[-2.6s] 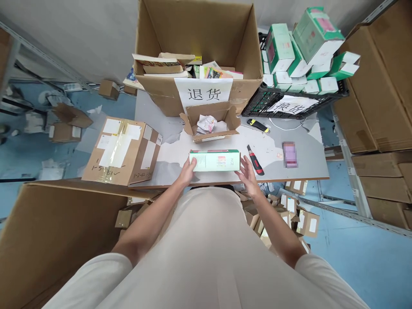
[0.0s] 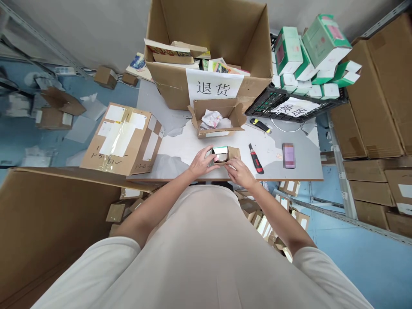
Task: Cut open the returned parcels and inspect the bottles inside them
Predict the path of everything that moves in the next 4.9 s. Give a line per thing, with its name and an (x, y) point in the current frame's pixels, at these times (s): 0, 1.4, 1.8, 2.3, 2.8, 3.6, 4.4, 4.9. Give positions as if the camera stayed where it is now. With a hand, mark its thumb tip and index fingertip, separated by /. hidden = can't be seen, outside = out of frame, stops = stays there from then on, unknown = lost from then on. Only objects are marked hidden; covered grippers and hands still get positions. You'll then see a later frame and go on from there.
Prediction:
pink bottle: (220, 158) (237, 136) (232, 133) (231, 127) (235, 127) (239, 136) (221, 161) (222, 160)
left hand: (221, 169)/(217, 159) (223, 172)/(212, 142) (218, 167)/(218, 144) (214, 156)/(209, 140) (215, 155)/(216, 143) (226, 172)/(220, 147) (223, 171)/(219, 151) (226, 181)/(212, 146)
right hand: (228, 171)/(221, 169) (253, 126)/(243, 97) (265, 108)/(248, 92) (255, 100)/(256, 92) (261, 108)/(259, 96) (257, 119)/(257, 110) (220, 164)/(220, 162) (234, 176)/(239, 154)

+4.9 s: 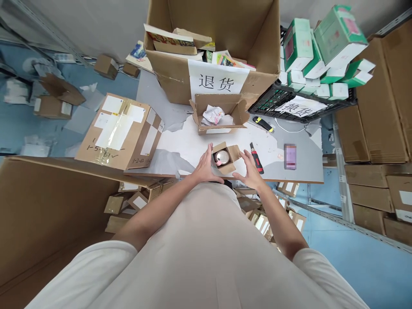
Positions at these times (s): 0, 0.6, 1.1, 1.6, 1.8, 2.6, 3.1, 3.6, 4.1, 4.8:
green and white product box: (223, 159) (221, 159) (220, 157) (219, 154) (219, 154) (229, 150) (226, 148) (224, 153) (225, 153) (316, 30)
left hand: (225, 180)/(213, 144) (226, 170)/(220, 151) (223, 164)/(215, 143) (222, 165)/(213, 140) (221, 165)/(215, 138) (209, 135)/(210, 126) (209, 138)/(210, 128) stops
right hand: (233, 175)/(239, 153) (225, 162)/(221, 149) (220, 162)/(217, 151) (213, 170)/(213, 149) (222, 170)/(216, 157) (231, 160)/(228, 152) (228, 155)/(228, 148) (230, 162)/(221, 150) (234, 162)/(226, 151) (312, 45)/(330, 36)

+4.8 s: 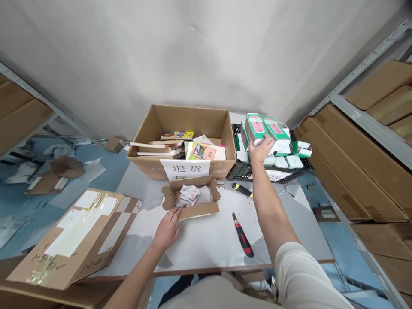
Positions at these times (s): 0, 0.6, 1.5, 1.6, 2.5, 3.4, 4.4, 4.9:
small cardboard mailer box: (192, 200) (193, 193) (200, 218) (198, 219) outside outside hidden hidden
taped cardboard parcel with white labels: (76, 238) (76, 238) (76, 238) (76, 238) hidden hidden (71, 239) (138, 230)
left hand: (180, 222)/(182, 210) (179, 220)/(177, 206) (185, 251)/(176, 224) (184, 253)/(177, 225) outside outside (71, 276)/(21, 280) unknown
right hand: (254, 140)/(264, 135) (244, 167)/(255, 156) (210, 254)/(223, 228) (205, 259)/(220, 235) outside outside (136, 227)/(142, 209) unknown

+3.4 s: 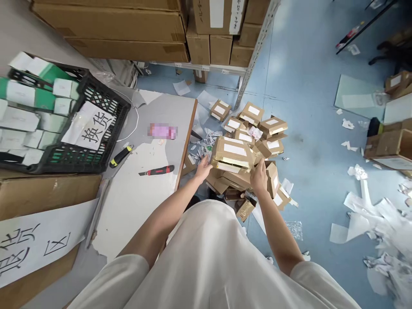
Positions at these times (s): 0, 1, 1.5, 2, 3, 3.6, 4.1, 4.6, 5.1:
taped cardboard parcel with white labels: hidden outside outside (82, 254) (116, 230) (118, 234) (120, 229) (123, 227) (114, 234)
left hand: (212, 166)/(208, 154) outside unknown
right hand: (255, 172)/(260, 159) outside unknown

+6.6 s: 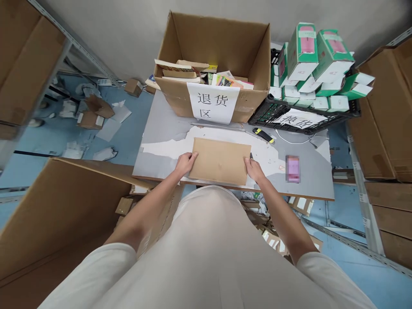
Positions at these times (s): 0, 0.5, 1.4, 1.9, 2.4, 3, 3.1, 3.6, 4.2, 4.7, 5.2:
taped cardboard parcel with white labels: (220, 161) (219, 160) (220, 153) (220, 150) stops
red and black utility knife: (252, 166) (252, 166) (252, 166) (254, 165) (244, 137) (202, 143) (202, 142) (234, 145) (271, 160) (273, 160) (269, 162)
left hand: (196, 154)/(194, 162) (192, 155)/(194, 161) (196, 146)/(193, 155) (193, 141)/(193, 149) (208, 166)/(205, 153) unknown
right hand: (244, 158)/(241, 165) (248, 163)/(241, 164) (244, 151)/(242, 160) (250, 174)/(258, 164) (249, 151)/(248, 136) (220, 149)/(204, 144) (221, 149)/(204, 144) (247, 151)/(232, 150) (266, 167)/(265, 155) (264, 165)/(260, 154) (262, 171)/(259, 159)

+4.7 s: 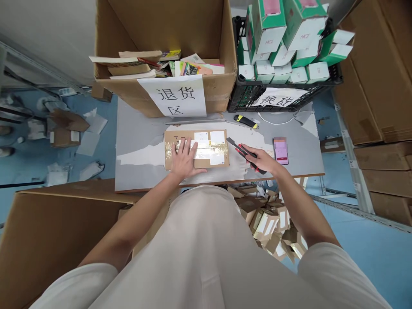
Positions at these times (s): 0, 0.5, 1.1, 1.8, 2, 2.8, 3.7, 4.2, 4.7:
red and black utility knife: (246, 155) (245, 159) (245, 163) (242, 157) (243, 157) (243, 161) (248, 172) (219, 138) hidden
right hand: (245, 156)/(241, 144) (245, 164)/(240, 150) (245, 168)/(246, 154) (241, 158)/(240, 146) (240, 161)/(240, 148) (239, 163)/(236, 149) (243, 175)/(246, 168) (205, 149)/(208, 143) unknown

